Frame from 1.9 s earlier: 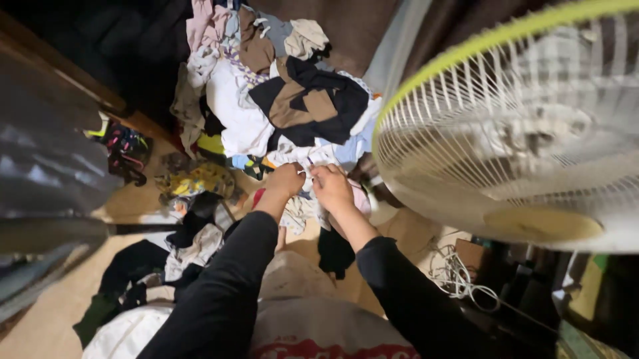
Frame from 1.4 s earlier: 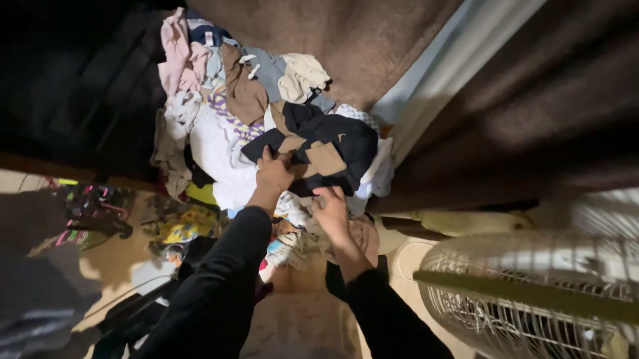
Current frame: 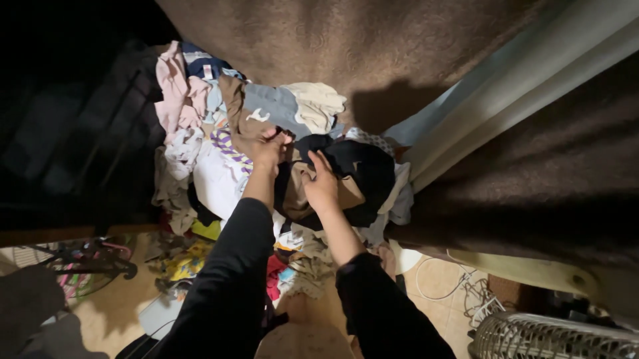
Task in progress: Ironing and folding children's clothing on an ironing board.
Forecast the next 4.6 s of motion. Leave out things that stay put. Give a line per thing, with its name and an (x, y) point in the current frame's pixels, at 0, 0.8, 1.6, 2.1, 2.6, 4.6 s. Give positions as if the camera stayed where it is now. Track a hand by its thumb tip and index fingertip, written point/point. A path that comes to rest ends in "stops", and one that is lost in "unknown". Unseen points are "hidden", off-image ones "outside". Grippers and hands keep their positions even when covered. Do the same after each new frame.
blue-gray children's pants: (275, 107) (275, 107) (244, 131) (131, 178) hidden hidden
black and tan garment: (337, 182) (330, 179) (277, 228) (277, 228) hidden hidden
left hand: (285, 135)/(282, 131) (287, 145)/(287, 133) (267, 137)/(237, 106) (186, 100)/(180, 106) outside unknown
right hand: (305, 173)/(310, 151) (296, 172)/(301, 152) (299, 104)/(303, 96) (265, 90)/(267, 77) unknown

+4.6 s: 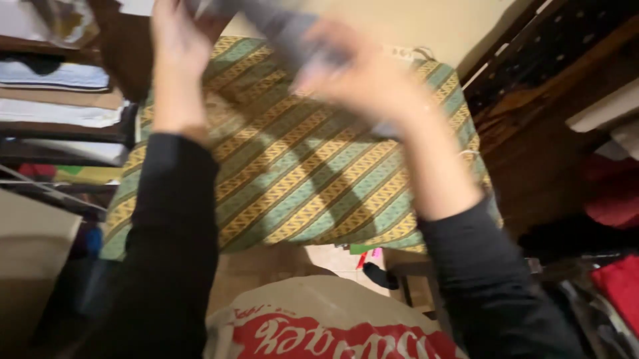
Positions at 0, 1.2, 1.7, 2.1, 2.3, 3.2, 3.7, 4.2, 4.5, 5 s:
blue-gray children's pants: (285, 35) (257, 126) (257, 123) (255, 121) (256, 121) (253, 123) (249, 122) (243, 126) (253, 124) (257, 119)
clothes iron: hidden (375, 105) (375, 105) (375, 105) (375, 105) (371, 107) (338, 98) (292, 141) (282, 171) (236, 165)
left hand: (166, 7)/(184, 1) (309, 172)/(306, 156) (306, 175)/(306, 171) (304, 175)/(308, 173) (305, 176)/(308, 173) (320, 194)/(323, 172) (250, 183)/(255, 164) (224, 182)/(230, 168) (213, 176)/(217, 168) (176, 165)/(178, 161)
right hand: (304, 102)/(294, 71) (362, 150)/(376, 142) (371, 145)/(381, 139) (356, 151)/(369, 142) (358, 143)/(365, 140) (360, 129)/(360, 114) (338, 86)/(351, 71) (279, 136)/(293, 121) (272, 165)/(286, 151) (228, 163)/(243, 148)

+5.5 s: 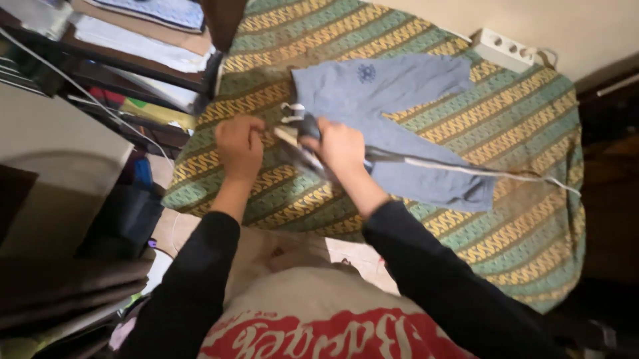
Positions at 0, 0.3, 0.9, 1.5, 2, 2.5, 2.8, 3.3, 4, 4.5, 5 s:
blue-gray children's pants: (369, 115) (369, 115) (363, 98) (369, 100) (358, 115) (339, 133) (359, 110) (351, 133) (342, 139) (340, 129) (350, 134)
clothes iron: (312, 148) (349, 153) (444, 151) (445, 150) (428, 138) (373, 92) (306, 86) (286, 100) (360, 86) (383, 78) (439, 82)
left hand: (253, 129)/(260, 127) (282, 115)/(290, 115) (376, 157)/(375, 129) (374, 157)/(376, 129) (302, 94)/(291, 79) (272, 74)/(258, 72) (252, 62)/(246, 54) (247, 44)/(241, 31) (309, 82)/(299, 77) (323, 81)/(310, 71) (321, 87)/(312, 78)
right hand: (299, 142)/(319, 131) (338, 141)/(361, 137) (441, 130)/(461, 135) (436, 129)/(454, 132) (424, 116)/(446, 121) (371, 76)/(393, 66) (298, 79)/(319, 73) (278, 93)/(296, 82) (356, 82)/(375, 80) (383, 71)/(402, 70) (435, 71)/(454, 73)

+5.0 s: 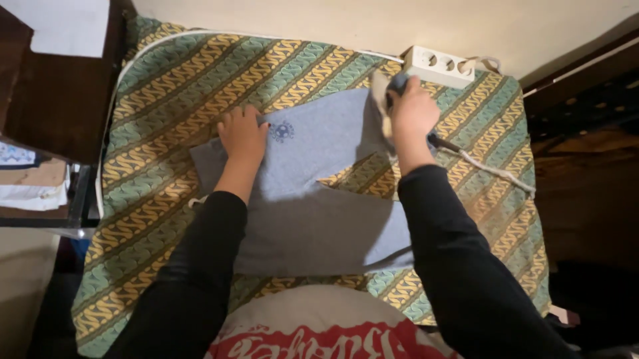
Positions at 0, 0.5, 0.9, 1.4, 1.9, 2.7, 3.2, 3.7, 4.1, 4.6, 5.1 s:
blue-gray children's pants: (308, 182) (310, 188) (295, 177) (302, 155) (285, 130) (269, 193) (276, 195) (281, 193) (285, 200) (285, 182) (298, 190)
clothes iron: (393, 115) (447, 148) (455, 183) (455, 183) (455, 183) (455, 183) (455, 183) (455, 183) (455, 183) (455, 183) (427, 166)
left hand: (271, 130)/(259, 121) (318, 211)/(314, 176) (281, 259)/(296, 224) (200, 180)/(202, 166) (193, 124)/(186, 118) (157, 114)/(156, 111) (269, 226)/(261, 215) (251, 219)/(259, 202) (262, 197)/(269, 186) (266, 141)/(265, 132) (270, 144)/(261, 126)
right hand: (392, 94)/(413, 93) (444, 123)/(472, 118) (382, 260)/(381, 232) (421, 137)/(422, 129) (393, 80)/(401, 69) (393, 171)/(399, 171) (356, 245)/(341, 220) (373, 228)/(357, 210) (363, 223)/(353, 202) (360, 171)/(364, 165) (427, 127)/(449, 109)

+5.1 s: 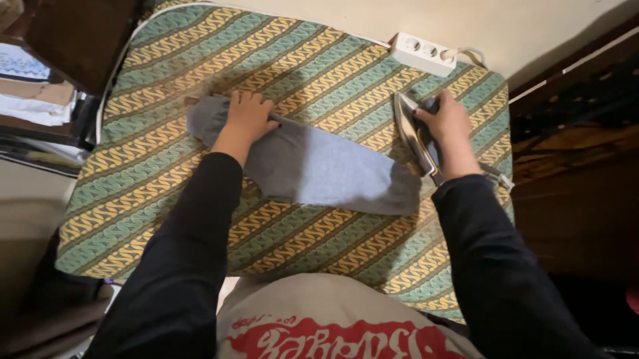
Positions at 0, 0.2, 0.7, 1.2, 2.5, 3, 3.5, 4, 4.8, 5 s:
blue-gray children's pants: (302, 163) (307, 167) (301, 172) (355, 170) (350, 186) (350, 186) (309, 164) (305, 174) (297, 167) (294, 173)
clothes iron: (421, 135) (390, 136) (323, 150) (312, 164) (271, 152) (279, 157) (323, 201) (347, 184) (404, 197) (413, 189)
left hand: (276, 126)/(269, 108) (273, 124)/(267, 106) (252, 125)/(226, 118) (264, 134)/(253, 109) (154, 124)/(133, 122) (179, 115)/(158, 105) (248, 132)/(235, 118) (293, 169)/(281, 146) (325, 179)/(315, 153) (353, 216)/(350, 184)
right hand: (421, 113)/(442, 97) (379, 122)/(393, 101) (311, 127)/(332, 114) (301, 141)/(320, 128) (256, 143)/(275, 123) (272, 157)/(289, 137) (309, 204)/(323, 183) (332, 178)/(352, 161) (403, 176)/(427, 173) (414, 168)/(439, 166)

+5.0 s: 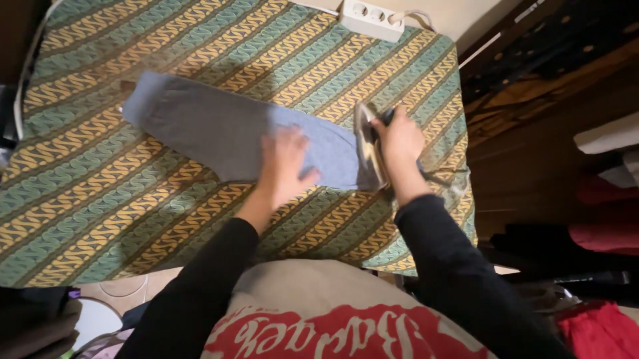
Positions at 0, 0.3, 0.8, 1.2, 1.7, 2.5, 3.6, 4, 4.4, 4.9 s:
blue-gray children's pants: (250, 138) (241, 137) (232, 123) (192, 113) (207, 134) (204, 128) (212, 118) (155, 71) (191, 118) (224, 138)
clothes iron: (375, 145) (397, 139) (373, 142) (272, 104) (233, 131) (191, 103) (270, 109) (316, 112) (341, 114) (235, 103)
left hand: (316, 176)/(309, 143) (342, 183)/(349, 159) (229, 106)/(212, 80) (151, 81)/(132, 77) (160, 97)/(145, 95) (95, 79)/(96, 79) (183, 101)/(167, 108) (147, 32)/(125, 17) (266, 145)/(257, 111) (175, 124)/(161, 123)
right hand: (373, 122)/(398, 118) (392, 113)/(417, 108) (362, 113)/(383, 105) (257, 80)/(285, 62) (211, 122)/(230, 98) (166, 98)/(185, 71) (258, 83)/(281, 72) (304, 88)/(327, 81) (329, 86)/(354, 77) (212, 80)/(231, 58)

